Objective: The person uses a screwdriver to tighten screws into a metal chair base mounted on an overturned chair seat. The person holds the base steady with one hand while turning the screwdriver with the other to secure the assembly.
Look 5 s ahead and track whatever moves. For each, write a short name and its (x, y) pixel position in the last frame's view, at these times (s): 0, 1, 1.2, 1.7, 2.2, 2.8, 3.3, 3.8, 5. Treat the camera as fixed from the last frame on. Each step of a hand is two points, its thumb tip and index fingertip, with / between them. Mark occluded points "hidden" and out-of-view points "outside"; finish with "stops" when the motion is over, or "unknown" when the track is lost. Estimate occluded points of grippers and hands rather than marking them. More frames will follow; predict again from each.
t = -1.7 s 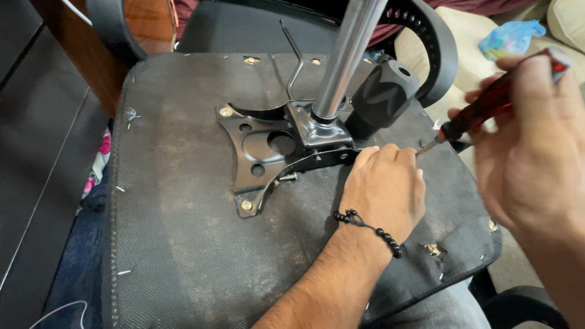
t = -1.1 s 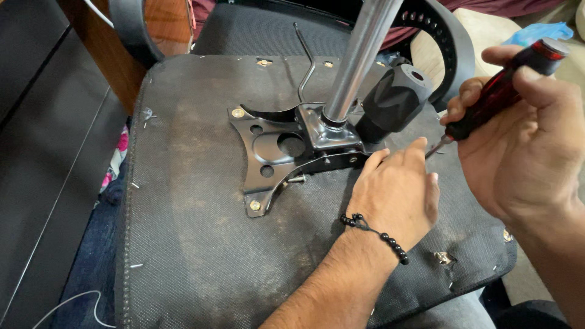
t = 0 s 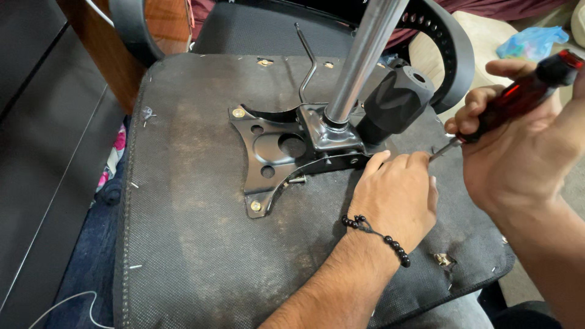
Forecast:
red and black screwdriver: (500, 109) (500, 110) (497, 113) (509, 133) (499, 109) (499, 137) (501, 109) (503, 123) (507, 137)
left hand: (433, 181)/(425, 162) (433, 181)/(423, 168) (432, 182)/(422, 171) (435, 183)/(427, 169) (433, 182)/(425, 168) (434, 179)/(424, 162) (432, 182)/(423, 167) (432, 182)/(426, 163) (448, 173)/(426, 176)
right hand: (584, 90)/(498, 90) (537, 76)/(506, 66) (513, 92)/(504, 83) (528, 79)/(509, 104) (542, 91)/(498, 96) (512, 85)/(502, 105) (563, 87)/(497, 93) (496, 92)/(503, 95) (539, 77)/(518, 84)

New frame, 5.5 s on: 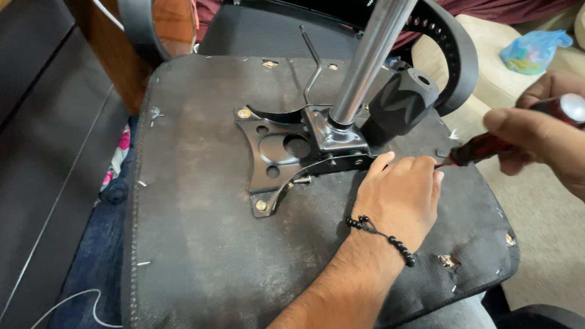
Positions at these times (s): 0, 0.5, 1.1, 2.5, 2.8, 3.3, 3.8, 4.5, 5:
red and black screwdriver: (498, 143) (505, 127) (512, 145) (511, 142) (510, 130) (508, 129) (497, 118) (509, 141) (499, 129)
left hand: (441, 173)/(430, 171) (435, 177)/(427, 169) (447, 174)/(430, 175) (437, 182)/(429, 174) (435, 182)/(427, 173) (435, 181)/(426, 177) (433, 184)/(422, 171) (441, 181)/(427, 171) (433, 181)/(424, 171)
right hand: (501, 120)/(526, 125) (524, 127)/(521, 94) (542, 115)/(536, 87) (543, 82)/(528, 92) (571, 83)/(526, 112) outside/(496, 128) (573, 64)/(534, 65) (578, 83)/(546, 114) outside/(522, 124)

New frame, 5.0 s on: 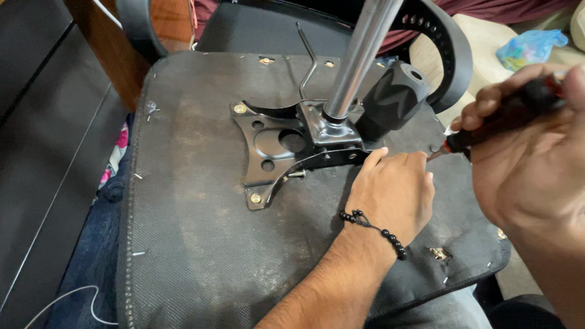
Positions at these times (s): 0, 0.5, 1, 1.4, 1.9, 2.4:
red and black screwdriver: (494, 123) (474, 122) (499, 144) (468, 131) (424, 137) (436, 146)
left hand: (430, 175)/(421, 167) (431, 176)/(421, 166) (428, 181)/(421, 176) (443, 175)/(421, 142) (390, 62)/(357, 60) (389, 61)/(354, 63)
right hand: (580, 95)/(515, 118) (513, 69)/(485, 102) (520, 93)/(505, 112) (454, 71)/(434, 71) (416, 69)/(390, 77) (433, 74)/(409, 77)

